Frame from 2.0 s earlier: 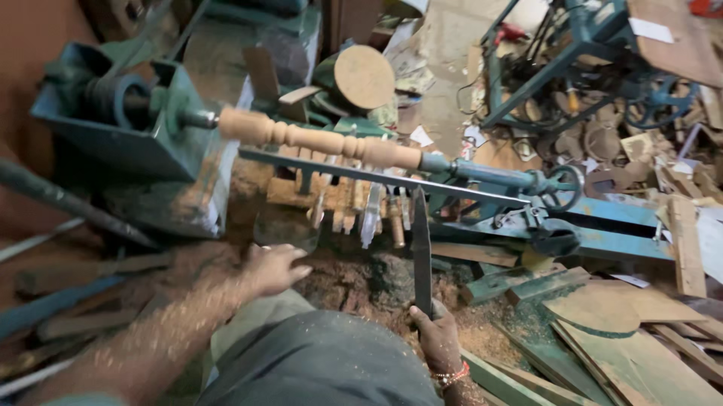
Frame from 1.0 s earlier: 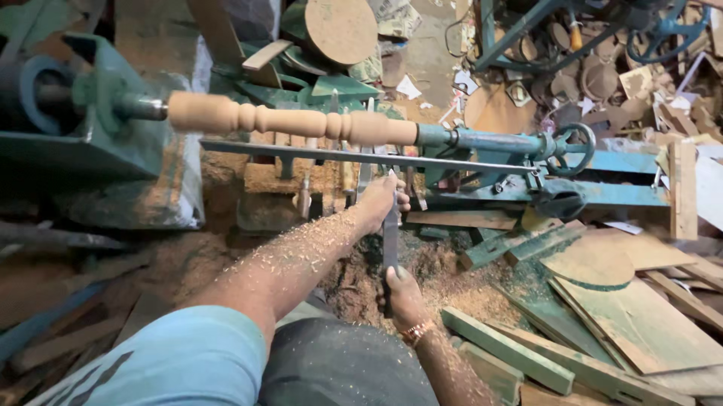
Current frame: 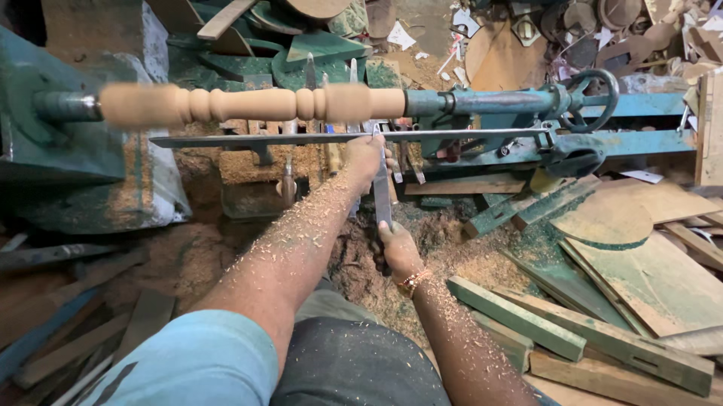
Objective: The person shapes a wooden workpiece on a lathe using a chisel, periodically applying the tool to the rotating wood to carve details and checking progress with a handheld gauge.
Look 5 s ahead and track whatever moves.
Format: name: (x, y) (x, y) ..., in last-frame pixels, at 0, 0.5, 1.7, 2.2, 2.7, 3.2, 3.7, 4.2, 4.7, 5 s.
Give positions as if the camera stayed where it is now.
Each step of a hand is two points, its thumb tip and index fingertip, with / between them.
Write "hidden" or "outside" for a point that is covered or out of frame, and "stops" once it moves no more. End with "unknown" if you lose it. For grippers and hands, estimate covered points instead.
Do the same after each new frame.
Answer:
dark flat pointed chisel: (382, 196) (380, 197) (377, 200) (372, 200) (368, 199) (366, 200) (368, 197) (380, 196) (384, 194) (388, 189)
right hand: (380, 222)/(377, 234) (377, 223)/(376, 236) (370, 224)/(370, 237) (364, 224)/(362, 236) (361, 221)/(354, 231) (359, 221)/(354, 234) (360, 220)/(354, 232) (379, 221)/(373, 235) (386, 219)/(378, 233) (390, 216)/(385, 228)

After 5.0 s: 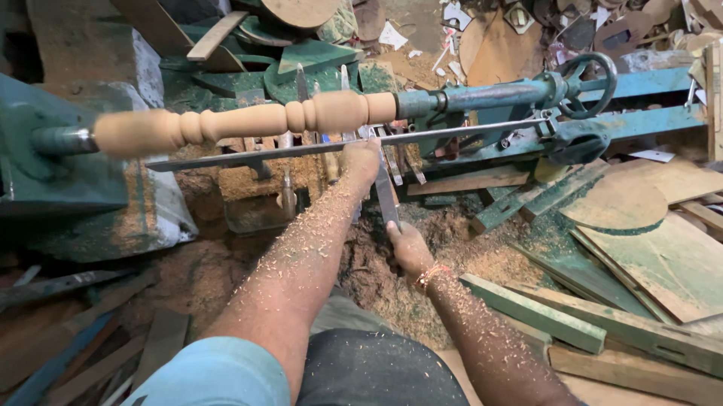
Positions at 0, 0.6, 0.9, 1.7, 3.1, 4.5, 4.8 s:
dark flat pointed chisel: (385, 196) (388, 195) (380, 202) (382, 199) (387, 191) (404, 277) (383, 241)
left hand: (377, 140)/(377, 153) (377, 140)/(377, 156) (379, 143)/(375, 153) (374, 140)/(372, 155) (378, 134)/(373, 146) (229, 308)/(222, 307) (198, 349)/(190, 340)
right hand: (389, 223)/(385, 236) (394, 222)/(392, 235) (378, 228)/(376, 242) (384, 224)/(383, 238) (389, 220)/(386, 234) (430, 318)/(427, 304) (397, 292)/(396, 279)

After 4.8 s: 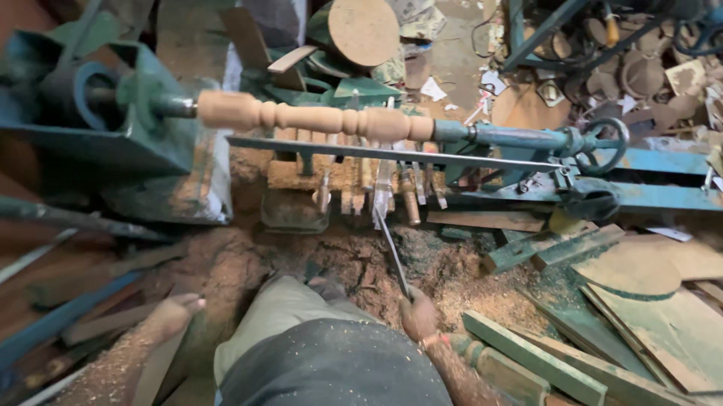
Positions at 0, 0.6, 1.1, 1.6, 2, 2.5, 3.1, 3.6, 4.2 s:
dark flat pointed chisel: (394, 257) (345, 180) (340, 153) (339, 167) stops
long flat steel chisel: (384, 175) (384, 175) (384, 175) (378, 171) (376, 170) (387, 207) (416, 257) (407, 246) (412, 246)
left hand: (213, 316)/(206, 309) (121, 384)/(116, 375) (128, 398)/(132, 372) (102, 404)/(107, 386) (112, 389)/(112, 376) (177, 347)/(176, 336) (425, 202)/(425, 208) (410, 171)/(418, 177) (418, 167)/(422, 174)
right hand: (403, 298)/(404, 286) (339, 207)/(336, 202) (328, 196)/(331, 183) (364, 208)/(377, 199) (361, 212)/(365, 214) (386, 259)/(390, 250) (422, 348)/(426, 339) (404, 298)/(404, 298) (411, 294)/(406, 296)

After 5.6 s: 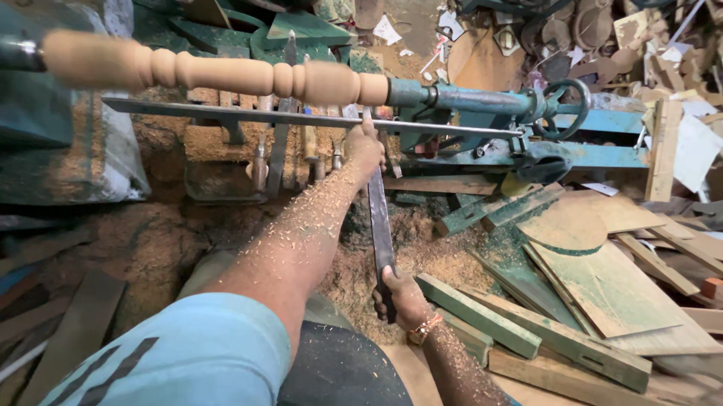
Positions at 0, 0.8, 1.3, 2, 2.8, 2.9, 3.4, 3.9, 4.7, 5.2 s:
long flat steel chisel: (378, 217) (366, 222) (370, 220) (368, 223) (390, 218) (390, 217) (365, 219) (385, 218) (359, 221) (389, 225)
right hand: (383, 266)/(381, 282) (362, 272)/(358, 286) (366, 269)/(362, 284) (363, 274)/(360, 288) (401, 265)/(403, 284) (400, 266)/(401, 281) (359, 269)/(354, 283) (393, 268)/(394, 282) (352, 271)/(350, 286) (397, 267)/(399, 285)

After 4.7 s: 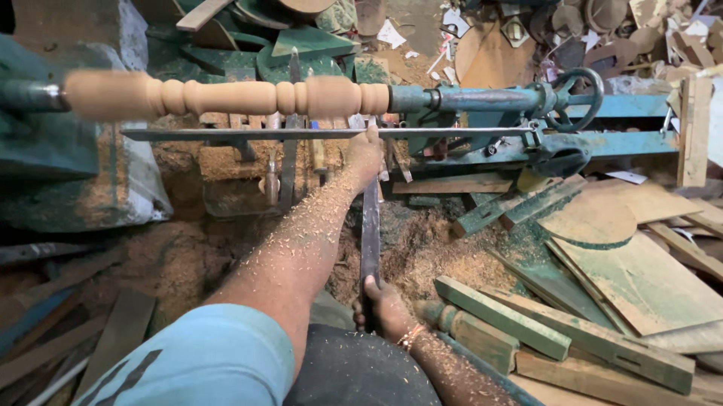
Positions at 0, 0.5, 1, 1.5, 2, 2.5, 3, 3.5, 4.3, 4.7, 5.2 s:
long flat steel chisel: (371, 226) (400, 227) (371, 232) (399, 227) (407, 226) (409, 225) (397, 228) (389, 229) (372, 227) (386, 228) (382, 227)
right hand: (367, 276)/(365, 291) (411, 270)/(414, 287) (366, 282)/(363, 295) (413, 275)/(415, 295) (426, 271)/(426, 287) (428, 267)/(428, 281) (413, 273)/(413, 292) (393, 276)/(394, 295) (367, 279)/(361, 292) (389, 277)/(390, 292) (385, 275)/(385, 290)

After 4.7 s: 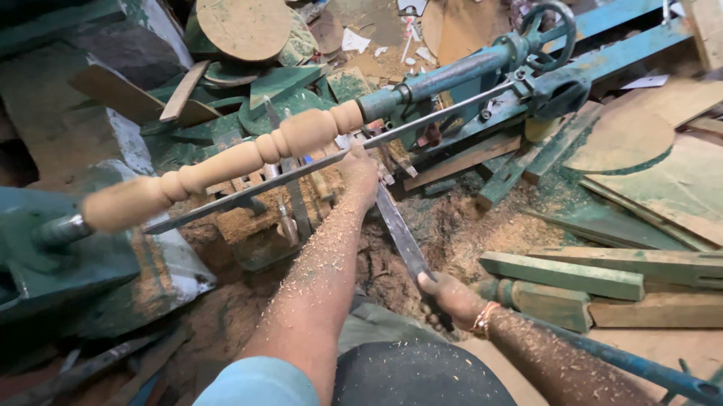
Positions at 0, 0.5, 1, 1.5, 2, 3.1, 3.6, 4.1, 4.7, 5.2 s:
long flat steel chisel: (399, 232) (395, 232) (387, 233) (401, 230) (399, 234) (389, 238) (400, 234) (387, 238) (406, 230) (383, 238)
right hand: (418, 278)/(424, 292) (413, 277)/(419, 292) (401, 284)/(404, 296) (421, 271)/(429, 285) (414, 277)/(421, 293) (401, 283)/(403, 299) (416, 277)/(424, 295) (399, 286)/(401, 301) (425, 271)/(435, 291) (394, 286)/(398, 300)

